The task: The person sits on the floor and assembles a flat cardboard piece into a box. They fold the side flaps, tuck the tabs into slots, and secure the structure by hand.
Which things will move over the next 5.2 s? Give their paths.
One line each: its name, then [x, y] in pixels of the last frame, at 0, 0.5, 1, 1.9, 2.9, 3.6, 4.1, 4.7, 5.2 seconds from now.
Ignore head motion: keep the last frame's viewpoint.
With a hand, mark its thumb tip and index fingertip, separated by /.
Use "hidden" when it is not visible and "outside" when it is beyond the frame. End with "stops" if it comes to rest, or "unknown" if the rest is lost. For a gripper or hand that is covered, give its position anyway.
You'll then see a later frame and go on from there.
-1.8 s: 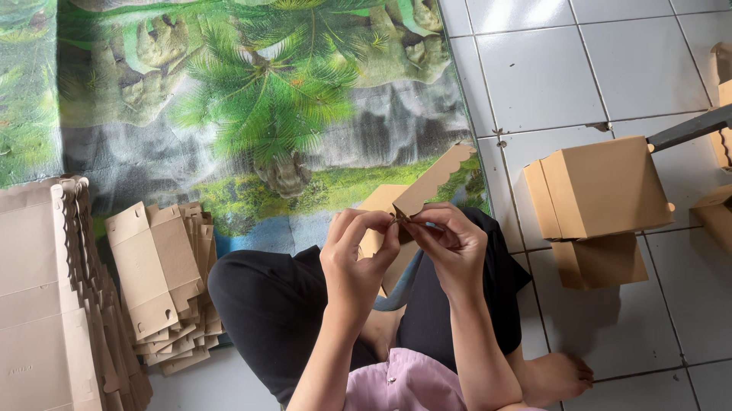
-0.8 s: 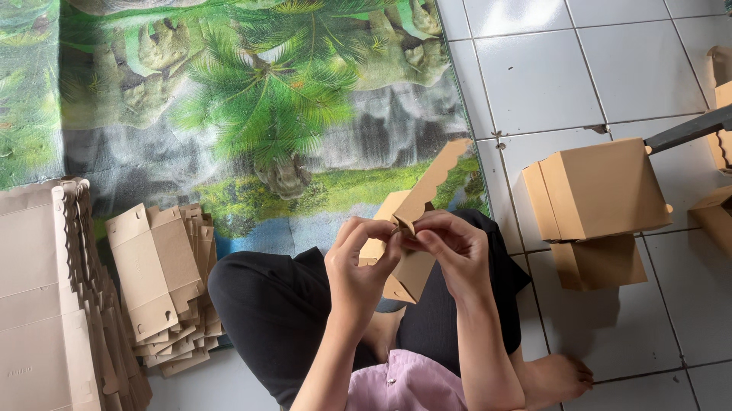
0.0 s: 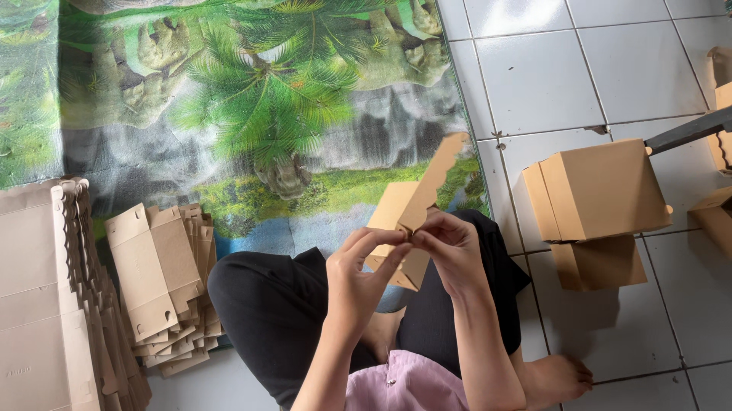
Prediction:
brown cardboard box with scalloped lid: [407, 220] [384, 237] [397, 257] [400, 218] [396, 217] [372, 253] [372, 269] [383, 233] [370, 225]
left hand: [409, 244]/[405, 237] [408, 255]/[391, 215] [405, 253]/[395, 218] [406, 255]/[389, 218] [385, 248]/[379, 221] [323, 247]/[313, 223] [317, 244]/[309, 223] [391, 245]/[384, 243] [385, 248]/[384, 247]
right hand: [413, 235]/[418, 233] [405, 241]/[405, 245] [393, 241]/[395, 239] [392, 254]/[397, 267] [379, 253]/[378, 257] [430, 209]/[431, 197] [442, 224]/[443, 220] [402, 247]/[400, 240] [400, 247]/[400, 247]

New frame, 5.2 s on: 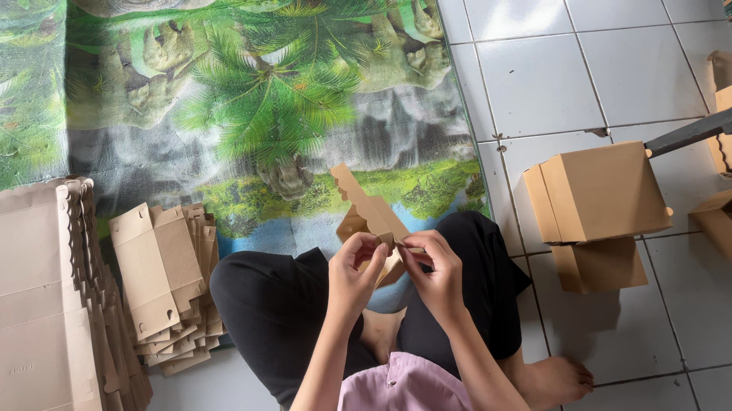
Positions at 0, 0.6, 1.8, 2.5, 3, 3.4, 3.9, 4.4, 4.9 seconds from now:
brown cardboard box with scalloped lid: [371, 224] [367, 252] [362, 235] [363, 230] [354, 237] [354, 239] [373, 226] [375, 235] [384, 202]
left hand: [385, 246]/[384, 246] [394, 250]/[387, 249] [398, 249]/[394, 256] [400, 247]/[397, 252] [404, 250]/[403, 256] [408, 251]/[404, 256] [398, 246]/[397, 246] [405, 242]/[401, 242] [418, 223]/[414, 221]
right hand: [400, 245]/[400, 246] [406, 247]/[407, 248] [407, 243]/[410, 245] [408, 244]/[411, 243] [412, 243]/[413, 245] [414, 243]/[414, 245] [406, 251]/[412, 255] [411, 240]/[417, 240] [438, 219]/[441, 222]

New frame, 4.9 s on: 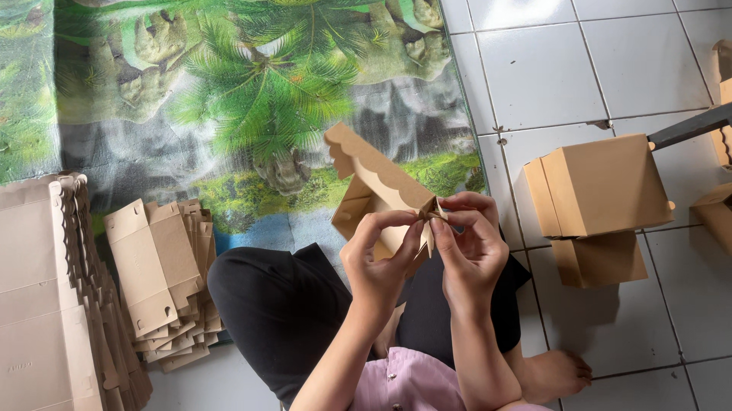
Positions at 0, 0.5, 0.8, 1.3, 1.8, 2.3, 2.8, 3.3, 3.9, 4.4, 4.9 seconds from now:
brown cardboard box with scalloped lid: [382, 200] [382, 202] [373, 215] [388, 218] [377, 236] [388, 231] [380, 243] [372, 239] [379, 243] [374, 243] [380, 241]
left hand: [418, 221]/[414, 220] [414, 225]/[414, 226] [421, 231]/[425, 236] [418, 234]/[412, 228] [414, 236]/[419, 242] [398, 233]/[394, 230] [396, 241]/[392, 242] [397, 238]/[395, 236] [396, 239]/[394, 236] [395, 248]/[397, 241] [395, 240]/[395, 238]
right hand: [438, 216]/[441, 219] [431, 221]/[436, 226] [431, 220]/[435, 224] [428, 229]/[431, 231] [426, 225]/[429, 227] [403, 237]/[410, 236] [400, 241]/[406, 240] [405, 235]/[406, 234] [402, 239]/[406, 242] [398, 239]/[412, 240] [403, 236]/[410, 238]

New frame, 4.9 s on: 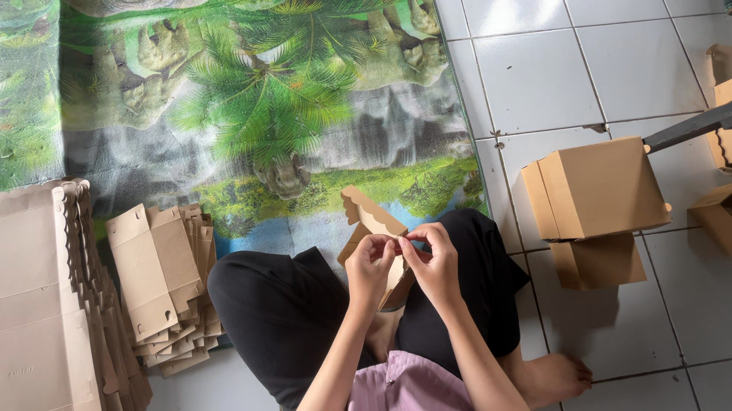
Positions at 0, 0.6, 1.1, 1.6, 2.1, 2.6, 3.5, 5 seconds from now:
brown cardboard box with scalloped lid: [377, 243] [378, 242] [368, 231] [384, 233] [386, 233] [381, 231] [396, 193] [399, 198]
left hand: [392, 243]/[393, 240] [391, 242]/[389, 239] [394, 239]/[392, 244] [374, 231]/[375, 236] [377, 233]/[373, 241] [386, 239]/[382, 243] [353, 248]/[342, 221] [388, 279]/[339, 220]
right hand: [400, 238]/[407, 240] [398, 242]/[404, 230] [398, 244]/[400, 232] [388, 255]/[384, 235] [376, 265]/[386, 227] [393, 258]/[395, 226] [425, 236]/[444, 209] [442, 246]/[450, 228]

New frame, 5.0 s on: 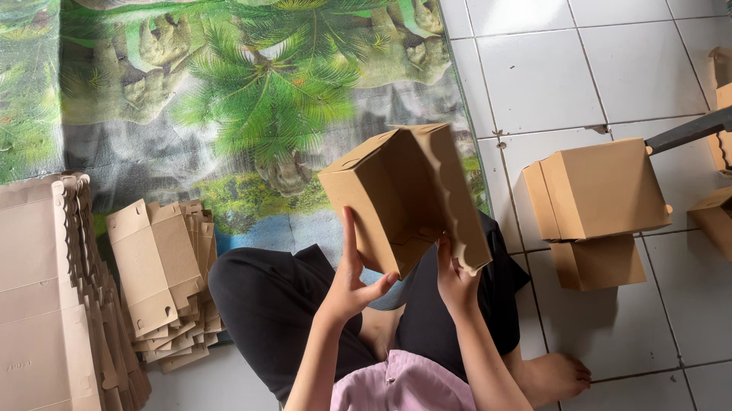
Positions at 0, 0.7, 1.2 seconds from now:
brown cardboard box with scalloped lid: [403, 196] [390, 200] [382, 185]
left hand: [391, 277]/[343, 217] [415, 284]/[363, 197] [407, 250]/[376, 193]
right hand: [445, 245]/[453, 227] [439, 238]/[427, 218] [430, 231]/[423, 205]

